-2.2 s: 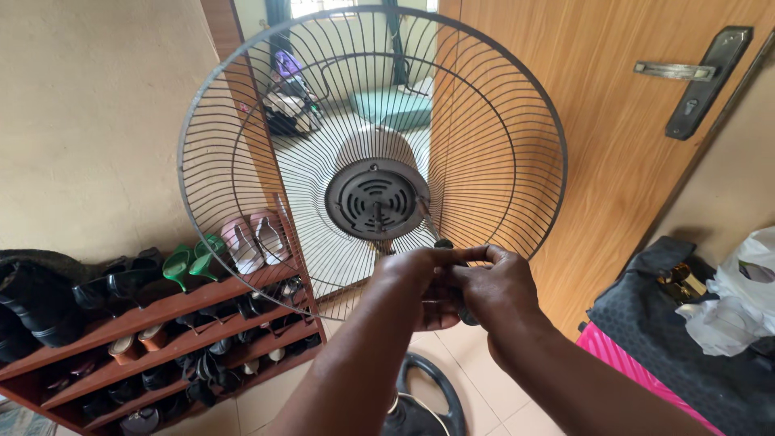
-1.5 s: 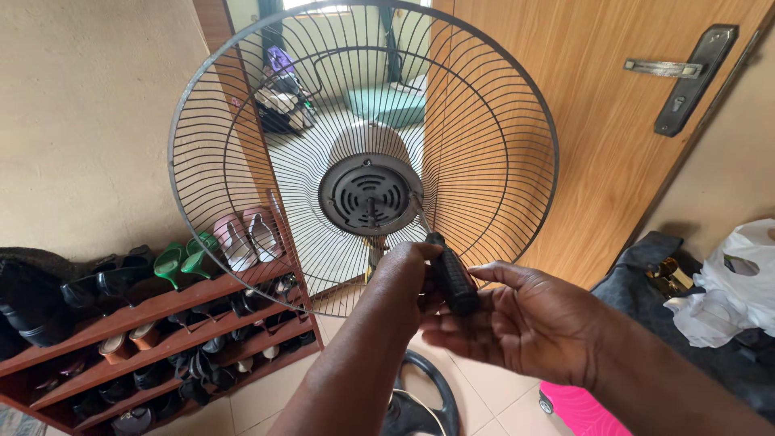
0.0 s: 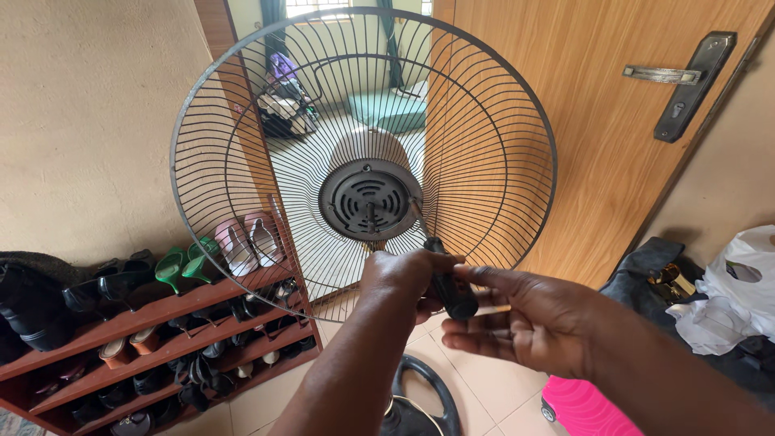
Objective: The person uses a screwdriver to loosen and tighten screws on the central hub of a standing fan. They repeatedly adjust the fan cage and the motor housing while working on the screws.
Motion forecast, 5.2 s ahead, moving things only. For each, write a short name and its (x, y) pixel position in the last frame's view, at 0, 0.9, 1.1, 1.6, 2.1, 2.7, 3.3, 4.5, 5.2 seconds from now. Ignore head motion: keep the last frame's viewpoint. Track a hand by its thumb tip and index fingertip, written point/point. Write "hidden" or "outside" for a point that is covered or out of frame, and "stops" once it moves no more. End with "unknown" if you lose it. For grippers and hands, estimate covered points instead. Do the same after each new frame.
left hand: (456, 260)/(442, 274) (463, 254)/(445, 270) (453, 257)/(436, 265) (446, 255)/(439, 269) (458, 255)/(439, 279) (434, 257)/(421, 281) (198, 103)/(184, 111) (221, 153)/(179, 117) (237, 166)/(173, 116)
right hand: (468, 279)/(459, 307) (466, 275)/(456, 297) (467, 274)/(459, 297) (461, 271)/(458, 293) (448, 275)/(450, 291) (461, 270)/(458, 288) (471, 262)/(461, 289) (466, 268)/(455, 297) (442, 278)/(442, 298)

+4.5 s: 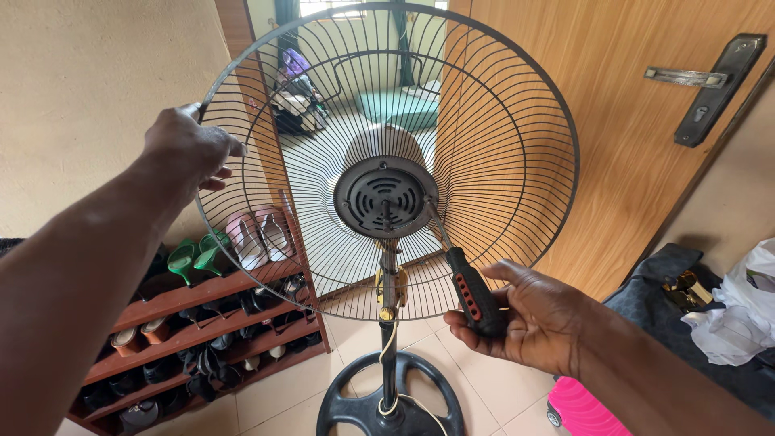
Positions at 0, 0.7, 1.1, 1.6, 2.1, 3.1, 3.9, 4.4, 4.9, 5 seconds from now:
black and red screwdriver: (465, 275) (458, 268) (465, 269) (460, 267) (456, 271) (473, 264) (483, 258) (472, 263) stops
left hand: (239, 148)/(198, 112) (254, 161)/(193, 110) (254, 168)/(195, 113) (255, 172)/(193, 115) stops
right hand: (481, 270)/(469, 299) (457, 279)/(455, 299) (489, 279)/(468, 297) (463, 281)/(458, 293) (474, 277)/(468, 288) (481, 260)/(481, 277) (496, 252)/(494, 266) (476, 254)/(476, 273) (471, 259)/(474, 276) (467, 262)/(475, 273)

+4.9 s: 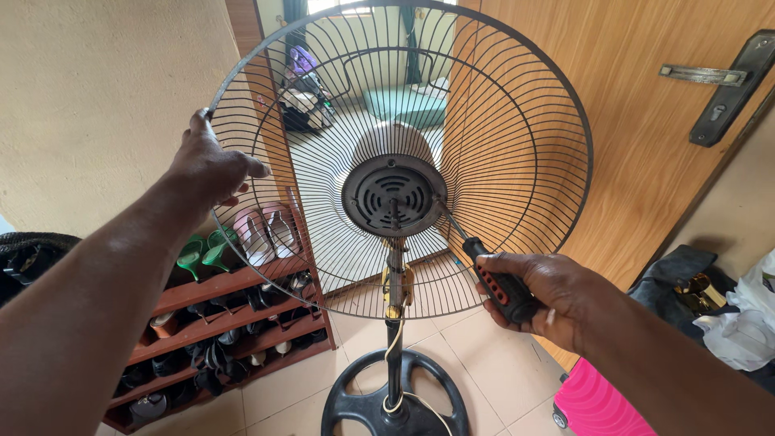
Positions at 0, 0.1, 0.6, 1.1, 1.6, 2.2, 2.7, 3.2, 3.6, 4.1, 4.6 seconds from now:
right hand: (481, 258)/(484, 276) (478, 261)/(485, 273) (503, 252)/(494, 267) (471, 250)/(481, 272) (476, 263)/(484, 277) (492, 253)/(489, 268) (502, 241)/(490, 263) (488, 253)/(502, 272) (507, 247)/(490, 260) (486, 257)/(497, 272) (497, 250)/(493, 270)

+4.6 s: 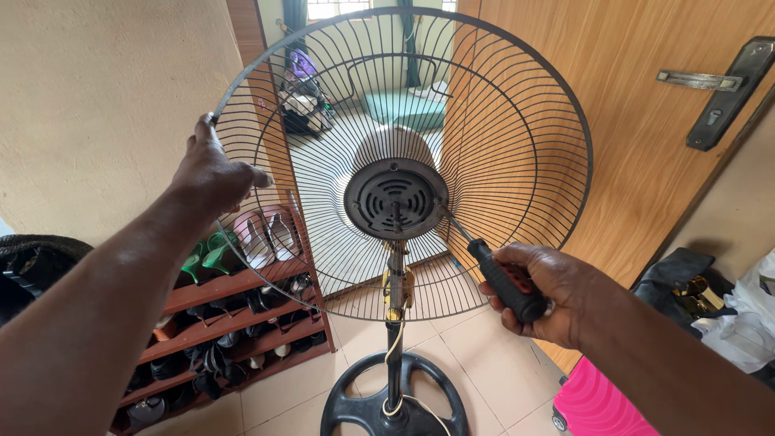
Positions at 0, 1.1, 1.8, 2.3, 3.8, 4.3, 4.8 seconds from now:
right hand: (498, 252)/(493, 271) (478, 253)/(486, 271) (481, 258)/(482, 277) (500, 252)/(494, 271) (481, 259)/(482, 276) (509, 260)/(494, 279) (494, 263)/(485, 275)

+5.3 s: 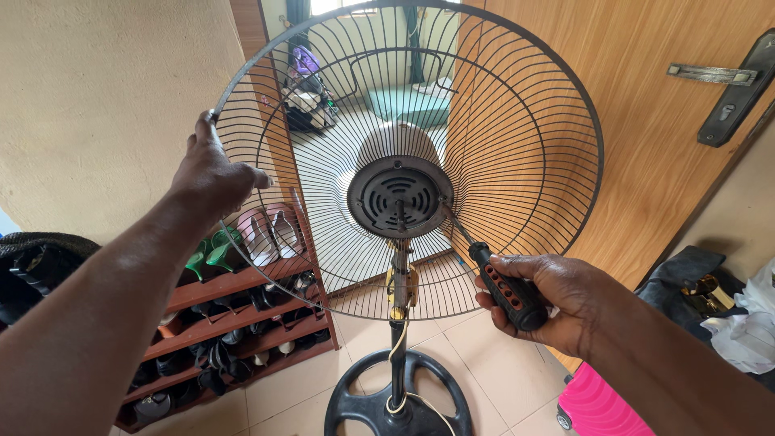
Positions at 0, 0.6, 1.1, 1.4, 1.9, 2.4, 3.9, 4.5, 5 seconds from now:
left hand: (268, 184)/(207, 111) (268, 186)/(207, 112) (269, 185)/(206, 115) (311, 252)/(314, 257) (403, 237)/(429, 229) (393, 227)/(427, 219) (398, 220)/(431, 215) stops
right hand: (498, 261)/(486, 277) (500, 261)/(488, 274) (496, 252)/(494, 268) (494, 253)/(492, 273) (501, 244)/(492, 260) (464, 257)/(476, 271) (479, 264)/(488, 274) (498, 258)/(498, 281) (491, 261)/(493, 284)

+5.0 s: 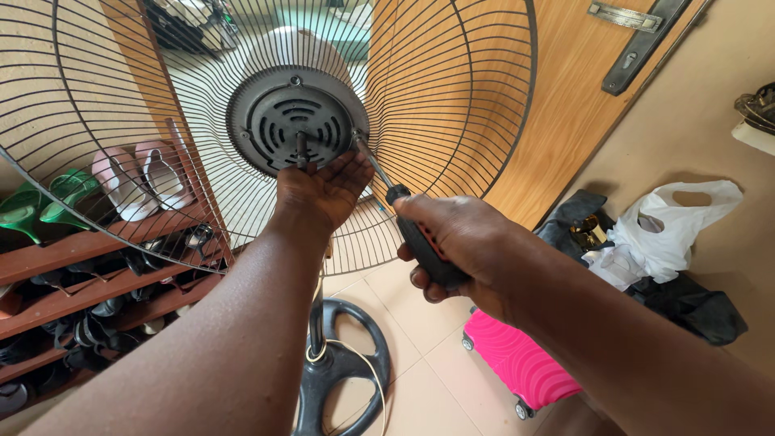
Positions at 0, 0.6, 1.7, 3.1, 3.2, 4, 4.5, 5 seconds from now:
right hand: (405, 203)/(407, 230) (404, 218)/(414, 229) (432, 210)/(420, 230) (393, 210)/(401, 236) (401, 198)/(402, 230) (413, 199)/(411, 226) (404, 204)/(416, 220) (419, 201)/(408, 223)

